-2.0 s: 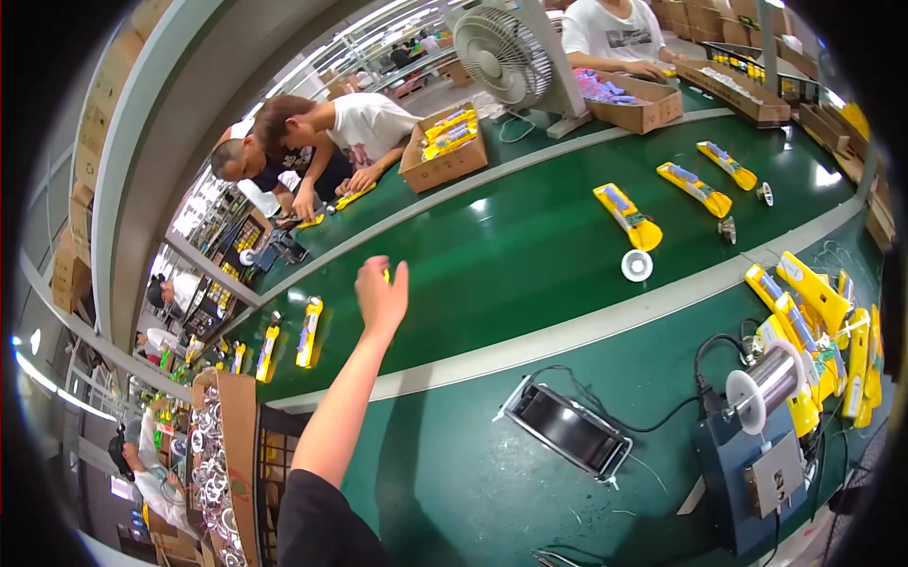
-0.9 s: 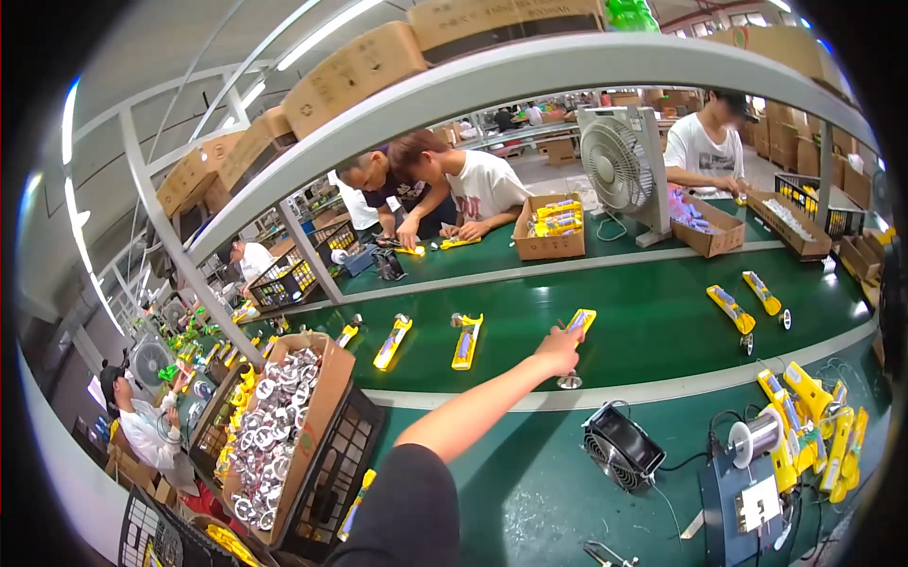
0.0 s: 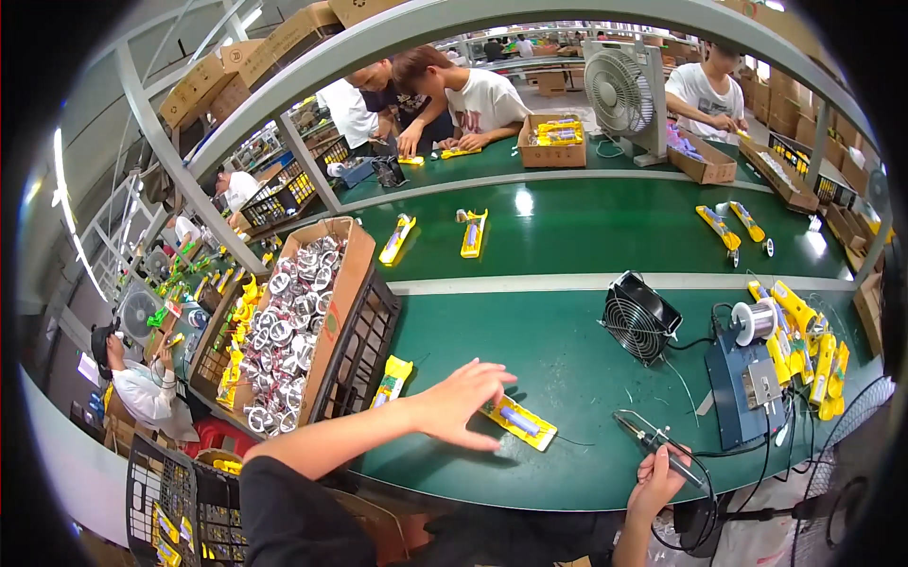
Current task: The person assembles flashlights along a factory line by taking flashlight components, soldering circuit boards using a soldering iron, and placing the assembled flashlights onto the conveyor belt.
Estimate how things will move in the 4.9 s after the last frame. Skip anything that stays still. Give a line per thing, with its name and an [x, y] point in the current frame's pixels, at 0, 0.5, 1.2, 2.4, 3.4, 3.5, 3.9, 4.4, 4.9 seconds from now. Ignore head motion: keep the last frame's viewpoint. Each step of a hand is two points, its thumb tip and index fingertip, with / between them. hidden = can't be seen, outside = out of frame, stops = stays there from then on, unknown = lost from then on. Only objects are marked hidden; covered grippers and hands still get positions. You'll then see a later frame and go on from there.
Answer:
yellow flashlight assembly: [516, 420] [507, 415] [481, 465] stops
soldering iron: [658, 447] [659, 446] [660, 448] [586, 494] [572, 495] [572, 495] [576, 493] [619, 474] [623, 475]
left hand: [492, 439]/[496, 403] [540, 425]/[521, 409] [454, 480]/[463, 475] [478, 481]/[473, 474] [478, 478]/[474, 474] [478, 478]/[474, 474] [478, 478]/[473, 474] [480, 480]/[476, 473] [401, 486]/[411, 480]
right hand: [663, 448]/[667, 444] [665, 446]/[668, 443] [669, 447]/[670, 445] [585, 497]/[604, 496] [561, 497]/[582, 489] [562, 495]/[585, 489] [571, 490]/[592, 492] [624, 474]/[638, 470] [635, 476]/[641, 472]

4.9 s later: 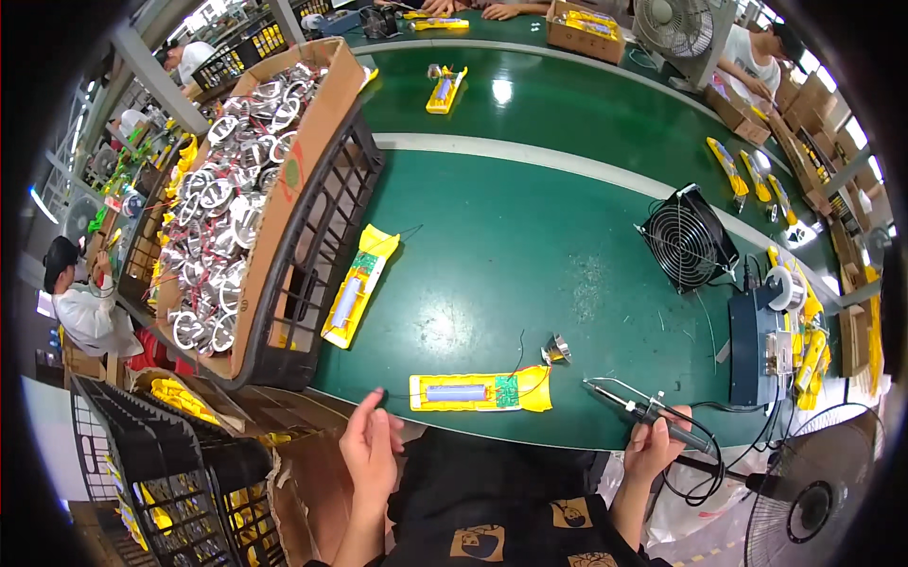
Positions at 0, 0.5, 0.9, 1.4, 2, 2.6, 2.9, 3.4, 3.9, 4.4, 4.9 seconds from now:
soldering iron: [650, 415] [643, 418] [641, 423] [605, 435] [601, 436] [608, 432] stops
left hand: [381, 412]/[392, 402] [436, 384]/[435, 380] [473, 412]/[468, 406] [475, 418]/[468, 415] [476, 418]/[471, 414] [477, 418]/[472, 414] [478, 416]/[470, 413] [479, 416]/[471, 413] stops
right hand: [664, 419]/[667, 414] [649, 416]/[658, 411] [651, 424]/[655, 417] [597, 440]/[609, 426] [592, 443]/[604, 429] [604, 437]/[619, 426] [600, 434]/[615, 426] [596, 433]/[609, 425] [600, 433]/[615, 425] stops

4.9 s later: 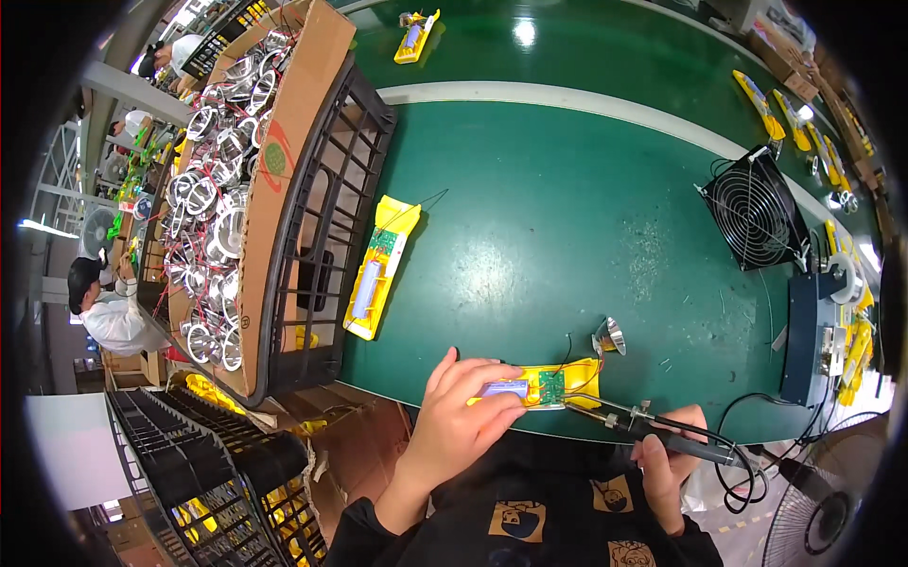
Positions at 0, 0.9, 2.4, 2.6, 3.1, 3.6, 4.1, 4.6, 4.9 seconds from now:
yellow flashlight assembly: [528, 387] [528, 386] [528, 387] [528, 387] [528, 386] [527, 390] [519, 382] [488, 24] [482, 29]
soldering iron: [653, 432] [653, 434] [652, 434] [653, 434] [685, 423] [712, 409] [725, 395] [702, 355] hidden
right hand: [652, 433]/[665, 423] [648, 439]/[664, 428] [647, 439]/[665, 426] [647, 440]/[668, 426] [700, 430]/[704, 417] [726, 413]/[729, 405] [731, 399]/[734, 398] [723, 398]/[726, 393] [714, 395]/[715, 389]

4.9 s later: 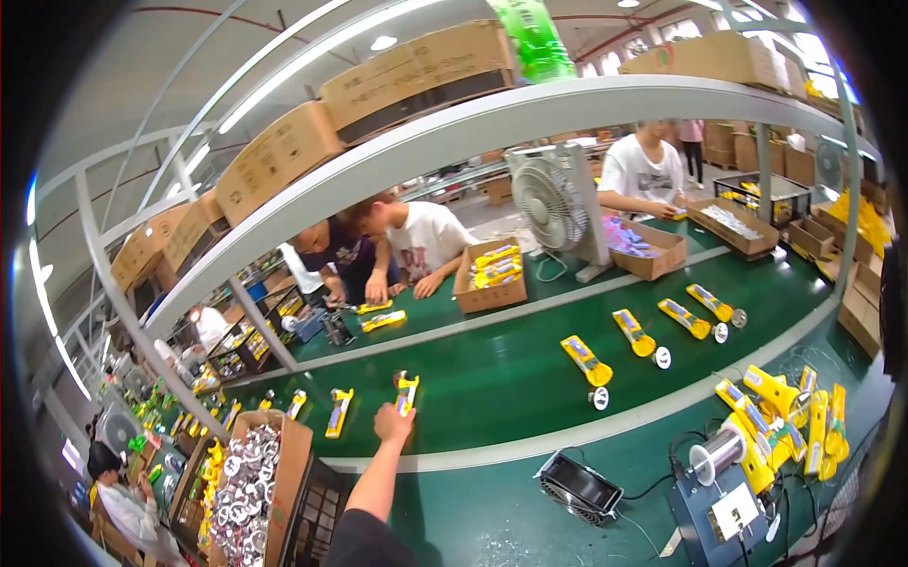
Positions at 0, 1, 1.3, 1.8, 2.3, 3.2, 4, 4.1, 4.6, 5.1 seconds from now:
yellow flashlight assembly: [586, 360] [579, 360] [570, 362] [494, 420] outside outside outside stops
left hand: [413, 408]/[392, 406] [587, 368]/[591, 362] [584, 364]/[575, 362] [479, 447]/[504, 430] outside outside outside outside outside outside

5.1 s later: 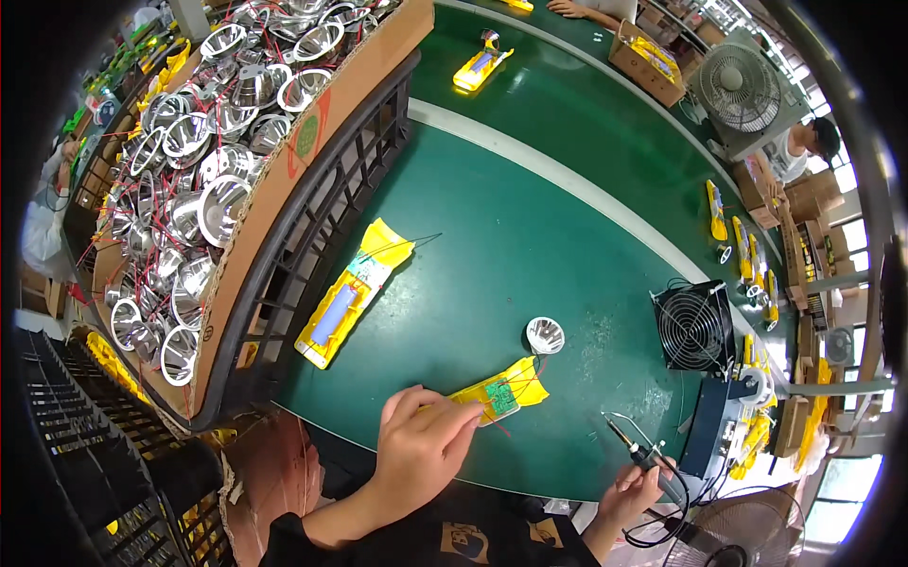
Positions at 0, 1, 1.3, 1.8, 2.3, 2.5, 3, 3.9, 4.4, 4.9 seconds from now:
soldering iron: [645, 458] [612, 431] [607, 432] [602, 430] [600, 429] [599, 429] [635, 424] [626, 443] [592, 437] [591, 437]
left hand: [469, 423]/[474, 412] [484, 419]/[480, 419] stops
right hand: [661, 468]/[657, 463] [617, 435]/[627, 426] [606, 434]/[619, 423] [602, 432]/[614, 424] [600, 429]/[612, 423] [598, 429]/[612, 421] [646, 428]/[654, 424] [637, 442]/[638, 437] [589, 438]/[599, 431] [587, 436]/[599, 430]

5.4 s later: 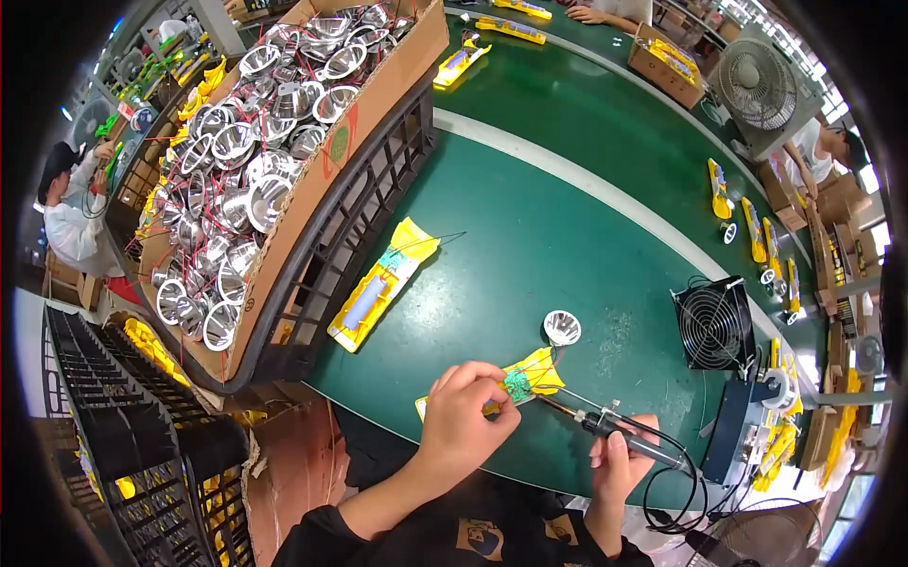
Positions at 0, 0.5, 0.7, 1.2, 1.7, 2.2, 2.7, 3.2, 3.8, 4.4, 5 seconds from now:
soldering iron: [616, 431] [624, 434] [625, 435] [629, 445] [650, 462] [652, 448] [651, 444] [643, 441] [645, 457] [636, 465] [610, 447]
left hand: [505, 404]/[496, 400] [504, 403]/[496, 400] [505, 404]/[496, 400] [506, 399]/[504, 396] [507, 408]/[505, 405] [384, 444]/[384, 435] [462, 437]/[472, 430] [410, 451]/[425, 433] [475, 426]/[475, 414] [485, 416]/[488, 411] [493, 419]/[492, 414]
right hand: [615, 429]/[624, 427] [628, 431]/[634, 432] [627, 432]/[634, 433] [635, 446]/[641, 442] [670, 467]/[662, 465] [677, 452]/[668, 452] [669, 448]/[662, 444] [661, 443]/[657, 440] [661, 459]/[661, 459] [649, 464]/[652, 465] [618, 447]/[626, 446]

